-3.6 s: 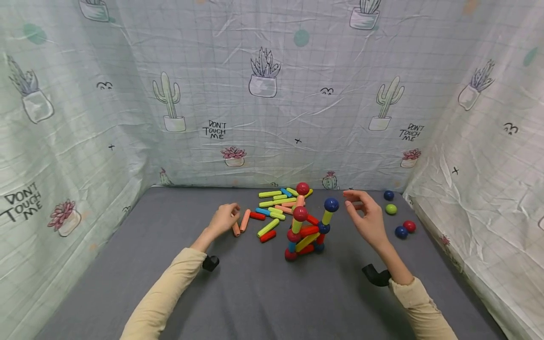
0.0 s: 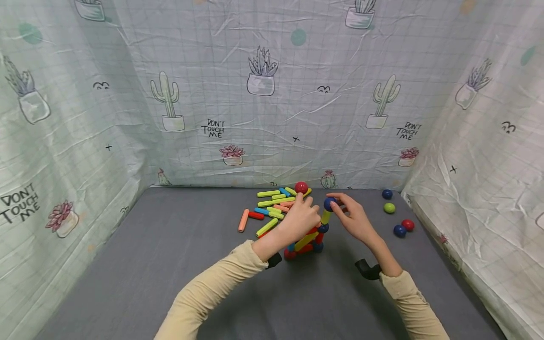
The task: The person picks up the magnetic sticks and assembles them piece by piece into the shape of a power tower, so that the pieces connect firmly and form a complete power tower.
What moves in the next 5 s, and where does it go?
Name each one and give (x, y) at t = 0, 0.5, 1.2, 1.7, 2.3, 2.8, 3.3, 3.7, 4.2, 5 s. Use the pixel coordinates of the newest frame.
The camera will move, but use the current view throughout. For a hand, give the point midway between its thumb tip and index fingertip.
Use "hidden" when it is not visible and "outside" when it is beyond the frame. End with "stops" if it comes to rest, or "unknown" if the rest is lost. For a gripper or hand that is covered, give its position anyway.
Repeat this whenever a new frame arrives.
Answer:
magnetic stick and ball tower: (308, 236) (308, 236) (306, 229) (306, 224) stops
long peach magnetic stick: (319, 218) (314, 220) (311, 220) (305, 214) (297, 196) stops
long peach magnetic stick: (243, 220) (243, 220) (243, 220) (243, 220) (243, 220) (243, 220) (245, 215) (251, 206) (258, 194) (335, 204)
left hand: (314, 222) (313, 208) (281, 231) (275, 212) (275, 201) (247, 215) (244, 219) (243, 221) (253, 199) (327, 206)
right hand: (327, 200) (326, 201) (332, 209) (329, 215) (314, 218) (340, 189) (327, 190) (325, 192) stops

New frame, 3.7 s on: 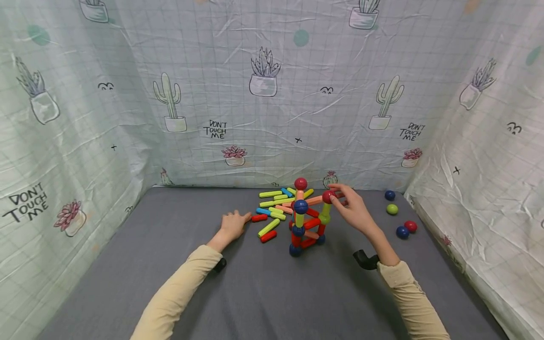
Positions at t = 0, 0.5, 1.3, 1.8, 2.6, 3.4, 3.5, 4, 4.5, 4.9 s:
long peach magnetic stick: (299, 196) (299, 196) (299, 196) (299, 196) (299, 196) (299, 196) (300, 195) (309, 198) stops
long peach magnetic stick: (253, 207) (260, 195) (337, 205) (330, 204) hidden (314, 213) stops
left hand: (245, 221) (255, 199) (329, 207) (321, 206) (318, 218) (279, 214) (281, 226) (283, 221) (269, 212) (260, 211)
right hand: (327, 192) (327, 193) (326, 194) (328, 194) (329, 193) (331, 204) (331, 205) (335, 213) (344, 204) (346, 196)

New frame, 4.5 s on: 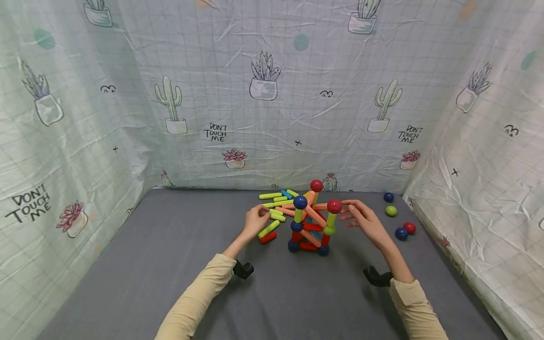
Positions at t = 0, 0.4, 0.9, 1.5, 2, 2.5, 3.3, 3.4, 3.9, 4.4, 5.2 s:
long peach magnetic stick: (309, 199) (309, 199) (309, 199) (309, 199) (309, 199) (309, 199) (309, 199) (309, 199) (310, 196) (315, 198) (326, 206)
short red magnetic stick: (260, 219) (260, 219) (259, 220) (272, 200) (314, 191) (320, 197) (318, 204) (318, 204) (319, 205) (317, 205) (316, 201)
left hand: (268, 213) (260, 213) (257, 222) (271, 203) (314, 194) (319, 199) (289, 198) (283, 207) (286, 222) (288, 217) (299, 206)
right hand: (344, 205) (346, 197) (335, 201) (335, 201) (335, 201) (335, 201) (339, 204) (338, 206) (334, 213) (332, 220) (323, 231)

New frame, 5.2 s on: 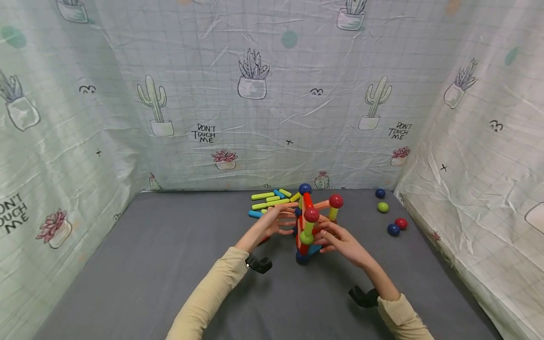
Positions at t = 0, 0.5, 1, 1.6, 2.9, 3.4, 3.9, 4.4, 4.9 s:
short red magnetic stick: (264, 240) (264, 240) (264, 240) (266, 239) (320, 187) (324, 193) (324, 198) stops
left hand: (291, 206) (278, 211) (271, 232) (262, 240) (320, 188) (325, 195) (325, 198) (294, 210) (292, 236)
right hand: (316, 231) (334, 214) (347, 198) (338, 198) (338, 199) (338, 198) (338, 199) (339, 208) (336, 212)

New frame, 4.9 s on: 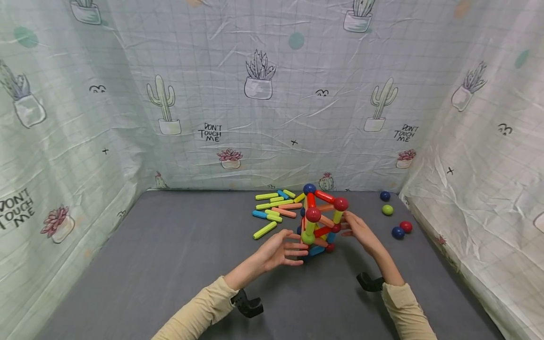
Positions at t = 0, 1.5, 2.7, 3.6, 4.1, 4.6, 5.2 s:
short blue magnetic stick: (259, 214) (259, 214) hidden (302, 186) (313, 195) (315, 201) (316, 202)
left hand: (296, 236) (266, 207) (262, 218) (304, 189) (313, 198) (316, 205) (311, 200)
right hand: (341, 213) (341, 200) (335, 202) stops

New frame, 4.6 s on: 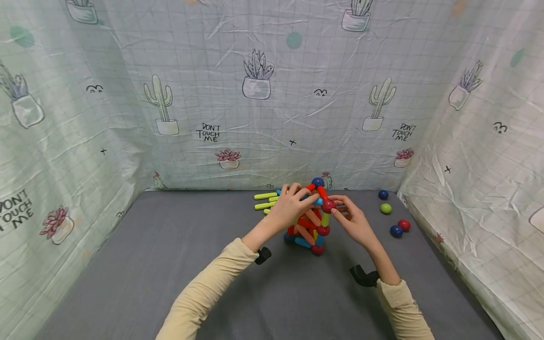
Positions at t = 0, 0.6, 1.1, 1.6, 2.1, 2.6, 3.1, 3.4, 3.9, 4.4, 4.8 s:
short lime-green magnetic stick: (273, 219) (273, 219) (273, 219) (273, 219) (270, 222) (277, 204) (286, 183) (307, 171) (321, 172) stops
left hand: (315, 204) (310, 199) (276, 203) (270, 220) (268, 222) (268, 212) (286, 185) (306, 170) (320, 170) (297, 177) (279, 193)

